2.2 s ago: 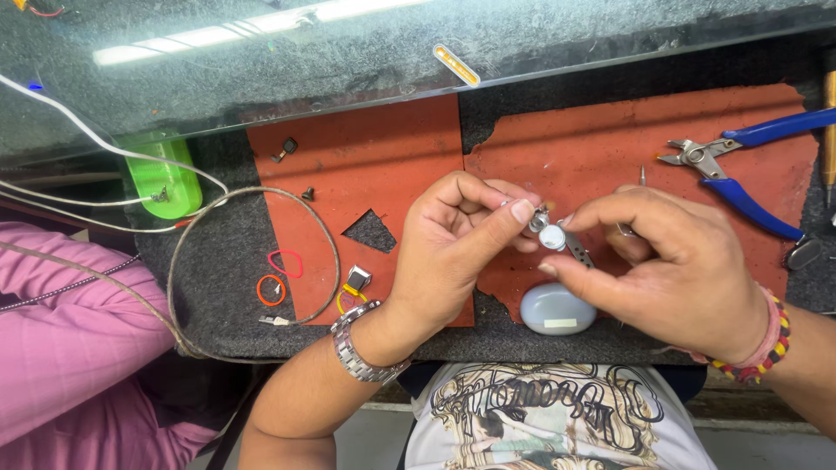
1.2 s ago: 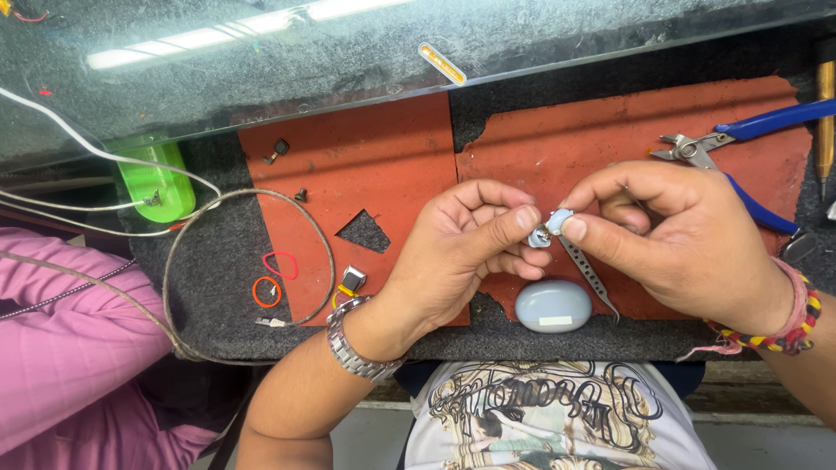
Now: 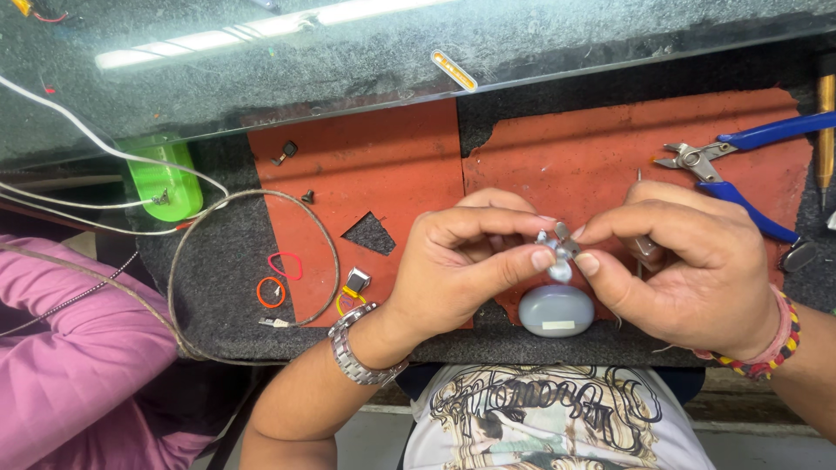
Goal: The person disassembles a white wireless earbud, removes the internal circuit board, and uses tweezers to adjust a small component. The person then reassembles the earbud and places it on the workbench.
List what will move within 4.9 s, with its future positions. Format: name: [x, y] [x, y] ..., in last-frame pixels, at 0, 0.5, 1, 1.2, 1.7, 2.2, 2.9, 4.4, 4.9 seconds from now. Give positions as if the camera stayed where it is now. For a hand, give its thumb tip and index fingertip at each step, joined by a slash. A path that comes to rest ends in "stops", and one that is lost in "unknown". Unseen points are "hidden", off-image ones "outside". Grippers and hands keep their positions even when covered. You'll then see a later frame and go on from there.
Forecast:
light blue opened earbud: [559, 255] [566, 303] [566, 312] [568, 313] [570, 291] [573, 250] [549, 257] [544, 248] [540, 249]
thin metal cutter blade: [643, 248] [648, 254] [644, 252] [642, 256] [642, 247] [671, 212] [643, 234] hidden hidden
left hand: [540, 261]/[545, 235] [546, 294]/[551, 278] [548, 301]/[547, 286] [552, 304]/[550, 288] [552, 290]/[548, 263] [563, 287]/[556, 235] [541, 281]/[544, 247] [525, 269]/[525, 240] [522, 266]/[526, 237]
right hand: [585, 260]/[588, 233] [588, 279]/[578, 262] [592, 297]/[579, 285] [591, 301]/[581, 289] [587, 286]/[577, 268] [609, 244]/[594, 233] [593, 271]/[578, 257] [593, 265]/[604, 243] [592, 261]/[604, 241]

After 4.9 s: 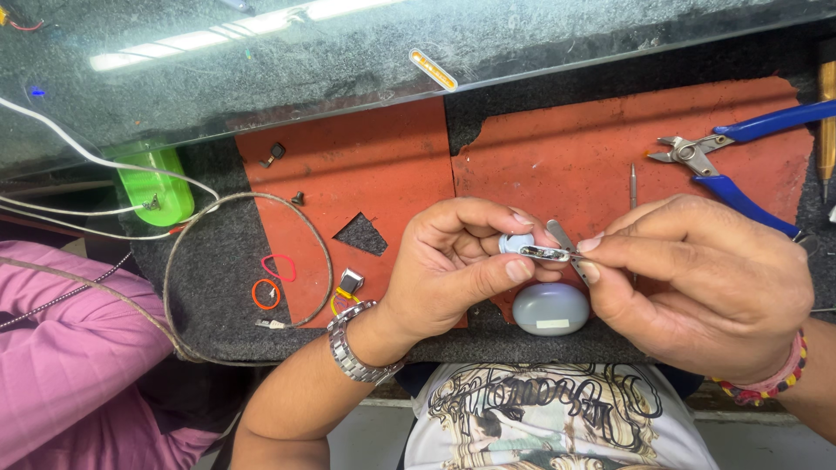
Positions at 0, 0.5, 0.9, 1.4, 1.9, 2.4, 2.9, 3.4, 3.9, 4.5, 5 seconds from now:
light blue opened earbud: [532, 248] [538, 256] [539, 256] [537, 255] [539, 254] [540, 255] [540, 254] [539, 256] [549, 263] [551, 274] [555, 283]
thin metal cutter blade: hidden hidden hidden hidden hidden hidden hidden hidden [628, 261] [631, 262] [571, 277]
left hand: [514, 266]/[517, 236] [522, 273]/[525, 244] [525, 274]/[524, 245] [528, 277]/[525, 250] [526, 275]/[528, 246] [529, 274]/[530, 248] [529, 275]/[531, 249] [530, 276]/[534, 249] [531, 281]/[538, 248] [536, 290]/[541, 266] [540, 295]/[548, 274]
right hand: [584, 260]/[596, 240] [586, 269]/[595, 247] [582, 268]/[586, 251] [579, 269]/[582, 258] [583, 258]/[589, 245] [585, 261]/[586, 251] [581, 263]/[584, 252] [579, 263]/[584, 249] [585, 273]/[579, 257] [595, 284]/[578, 279] [595, 286]/[586, 277]

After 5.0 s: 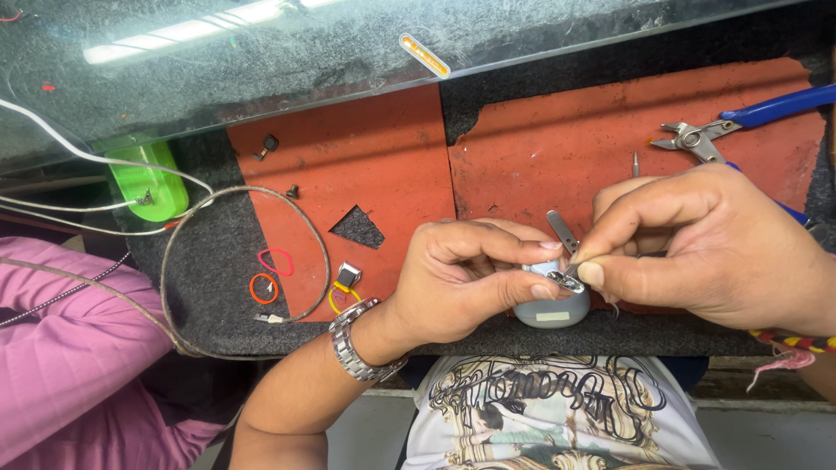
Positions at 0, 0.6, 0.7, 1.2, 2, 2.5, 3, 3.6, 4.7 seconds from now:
thin metal cutter blade: [572, 269] [575, 282] [574, 284] [633, 272] [639, 281] [646, 285] hidden hidden [629, 262]
left hand: [540, 288]/[548, 266] [543, 302]/[549, 279] [542, 305]/[549, 283] [539, 292]/[544, 266] [536, 290]/[544, 261] [534, 293]/[540, 262] [538, 295]/[545, 265] stops
right hand: [596, 278]/[587, 268] [604, 299]/[590, 286] [604, 301]/[589, 288] [600, 287]/[593, 275] [587, 273]/[594, 257] [592, 277]/[595, 260] [589, 280]/[597, 270] [592, 291]/[605, 276] [587, 280]/[579, 247]

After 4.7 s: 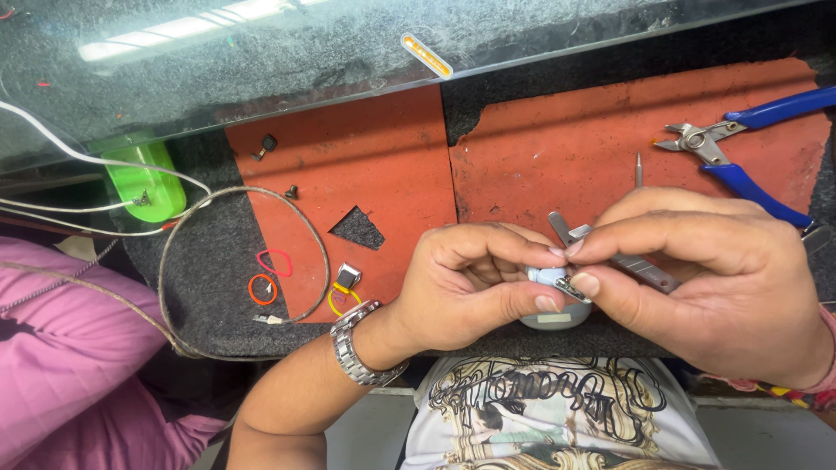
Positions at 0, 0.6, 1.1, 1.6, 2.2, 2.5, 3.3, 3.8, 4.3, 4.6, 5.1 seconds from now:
light blue opened earbud: [556, 279] [546, 263] [548, 267] [546, 266] [560, 282] [560, 287] [550, 258] [549, 261] [552, 261] [550, 260] [538, 266]
thin metal cutter blade: [632, 265] hidden hidden hidden hidden hidden [655, 280] [639, 269] [624, 257] [612, 256] [594, 255]
left hand: [542, 300]/[552, 270] [532, 286]/[535, 249] [537, 288]/[542, 255] [538, 288]/[540, 256] [541, 293]/[553, 267] [543, 296]/[553, 274] [538, 275]/[543, 247] [544, 278]/[548, 255] [545, 281]/[546, 255] [545, 288]/[543, 255] [544, 295]/[539, 265]
right hand: [590, 283]/[581, 249] [602, 265]/[598, 243] [598, 287]/[588, 255] [596, 294]/[588, 266] [608, 289]/[589, 280] [608, 292]/[586, 283] [609, 266]/[588, 243] [613, 271]/[586, 258] [603, 257]/[613, 219] [598, 276]/[599, 260] [609, 285]/[570, 264]

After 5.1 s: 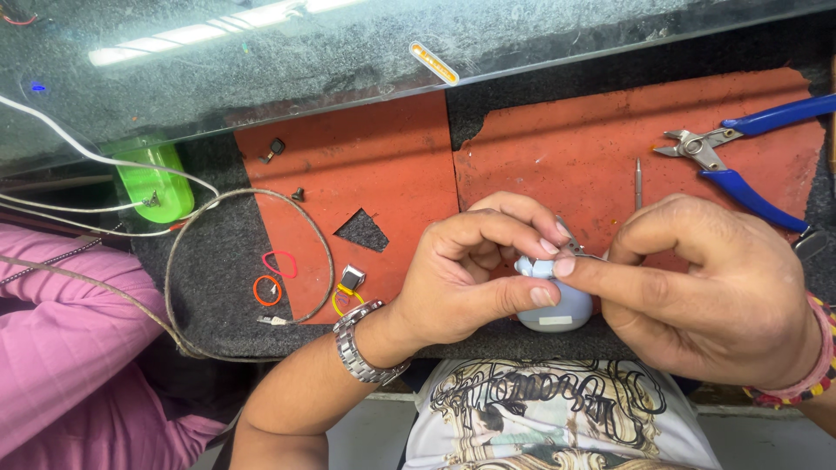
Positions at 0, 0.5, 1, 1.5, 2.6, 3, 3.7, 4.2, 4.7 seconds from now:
thin metal cutter blade: [594, 257] [633, 269] [624, 276] [636, 276] hidden hidden hidden hidden hidden
left hand: [545, 297]/[541, 266] [527, 278]/[525, 247] [538, 290]/[538, 243] [531, 278]/[536, 246] [536, 282]/[538, 252] [539, 290]/[540, 258] [545, 294]/[549, 263] [554, 287]/[550, 248] [551, 281]/[549, 247]
right hand: [609, 287]/[571, 266] [592, 270]/[581, 236] [573, 269]/[575, 239] [582, 275]/[574, 241] [598, 271]/[599, 241] [592, 302]/[601, 278] [591, 307]/[595, 284] [584, 306]/[581, 282] [581, 305]/[583, 282]

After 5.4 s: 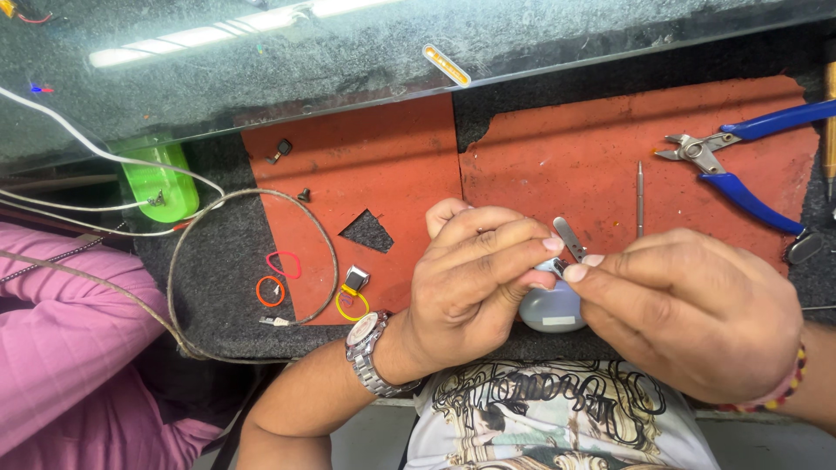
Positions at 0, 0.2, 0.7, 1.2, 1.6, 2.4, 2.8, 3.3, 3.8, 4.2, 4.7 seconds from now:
light blue opened earbud: [553, 266] [558, 274] [557, 262] [558, 261] [556, 264] [557, 257] [554, 243] [540, 226] [543, 240] [545, 244] [549, 247]
thin metal cutter blade: hidden hidden hidden hidden [602, 237] [623, 255] [620, 250] [622, 228] [627, 239] [631, 248] [635, 259]
left hand: [550, 278]/[554, 245] [552, 282]/[558, 252] [558, 280]/[553, 238] [557, 288]/[543, 251] [554, 290]/[548, 254] [557, 277]/[556, 250] [548, 258]/[549, 236] [524, 247]/[529, 217] [526, 257]/[538, 231] [530, 264]/[540, 234] [529, 260]/[545, 240]
right hand: [579, 290]/[575, 275] [595, 291]/[593, 271] [601, 279]/[610, 259] [593, 270]/[603, 259] [612, 260]/[597, 246] [580, 261]/[577, 249] [581, 249]/[582, 231] [601, 235]/[607, 191] [586, 262]/[596, 247] [580, 279]/[589, 256] [598, 258]/[594, 239]

